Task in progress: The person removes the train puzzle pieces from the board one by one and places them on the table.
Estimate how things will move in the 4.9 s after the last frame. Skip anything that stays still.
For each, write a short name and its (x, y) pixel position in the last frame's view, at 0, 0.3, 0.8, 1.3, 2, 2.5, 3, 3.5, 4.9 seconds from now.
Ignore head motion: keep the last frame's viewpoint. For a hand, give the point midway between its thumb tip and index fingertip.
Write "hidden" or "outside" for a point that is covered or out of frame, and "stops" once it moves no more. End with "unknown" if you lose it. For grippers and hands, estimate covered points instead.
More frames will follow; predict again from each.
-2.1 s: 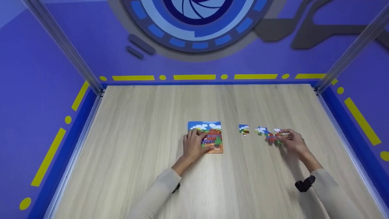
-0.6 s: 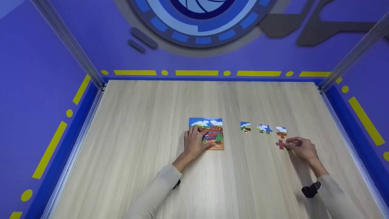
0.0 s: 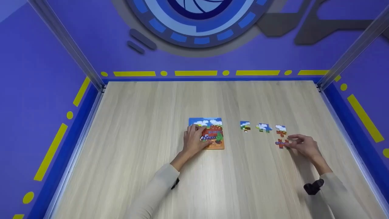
left hand: (212, 136) (206, 137) stops
right hand: (288, 144) (286, 142) (269, 139) (251, 138) (219, 133) (209, 131) stops

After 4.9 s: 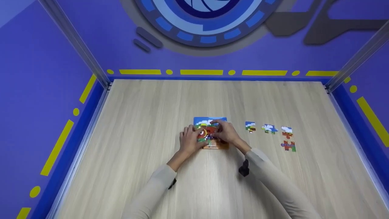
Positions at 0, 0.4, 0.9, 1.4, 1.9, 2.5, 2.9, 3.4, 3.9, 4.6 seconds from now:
red train boiler puzzle piece: (210, 132) (211, 132) (216, 131) (229, 134) (244, 134) (262, 135) (269, 141) stops
right hand: (214, 131) (213, 131) (219, 130) (232, 133) (248, 134) (266, 135) (274, 139) (273, 144) (275, 143) (275, 141)

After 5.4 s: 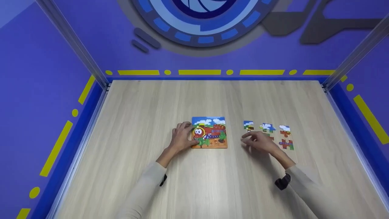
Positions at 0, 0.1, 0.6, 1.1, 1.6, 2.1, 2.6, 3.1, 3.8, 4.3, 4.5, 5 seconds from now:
train face puzzle piece: (199, 132) (199, 132) (199, 132) (199, 132) (199, 132) (199, 131) (199, 131) (200, 130) (218, 129) (228, 134) (233, 135) (249, 138)
right hand: (245, 142) (239, 142) (215, 136) (204, 133) (204, 134) (204, 134) (204, 133) (206, 131) (223, 131) (233, 135) (239, 135) (254, 139)

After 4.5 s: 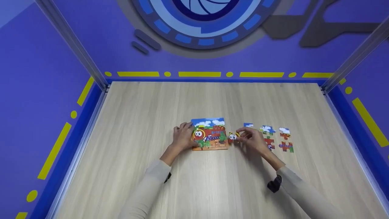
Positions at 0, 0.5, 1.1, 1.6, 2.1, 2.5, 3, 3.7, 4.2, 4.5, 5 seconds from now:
train face puzzle piece: (233, 137) (249, 141) stops
left hand: (199, 137) (200, 137) (199, 137) (199, 137) (200, 137) (199, 136) (210, 143) stops
right hand: (239, 138) (254, 141) (256, 142) (254, 140) (253, 140) (241, 141) (223, 143) stops

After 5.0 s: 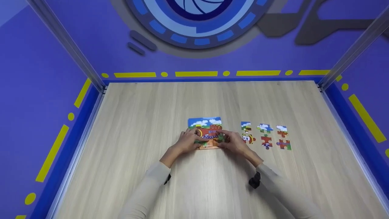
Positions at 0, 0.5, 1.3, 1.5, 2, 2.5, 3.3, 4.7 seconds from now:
cactus and sand corner puzzle piece: (220, 139) (226, 139) (260, 139) (267, 142) (279, 149) (287, 157) stops
right hand: (220, 139) (227, 139) (261, 139) (269, 142) (281, 148) (287, 157) (289, 160) (211, 143)

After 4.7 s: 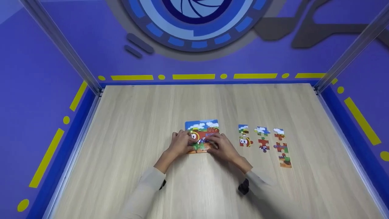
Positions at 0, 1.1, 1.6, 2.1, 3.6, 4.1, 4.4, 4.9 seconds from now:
green and orange edge puzzle piece: (203, 148) (204, 146) (202, 146) (203, 147) (244, 149) (259, 152) (263, 155) (265, 159)
right hand: (208, 146) (207, 146) (207, 145) (209, 146) (245, 149) (260, 153) (265, 156) (266, 160)

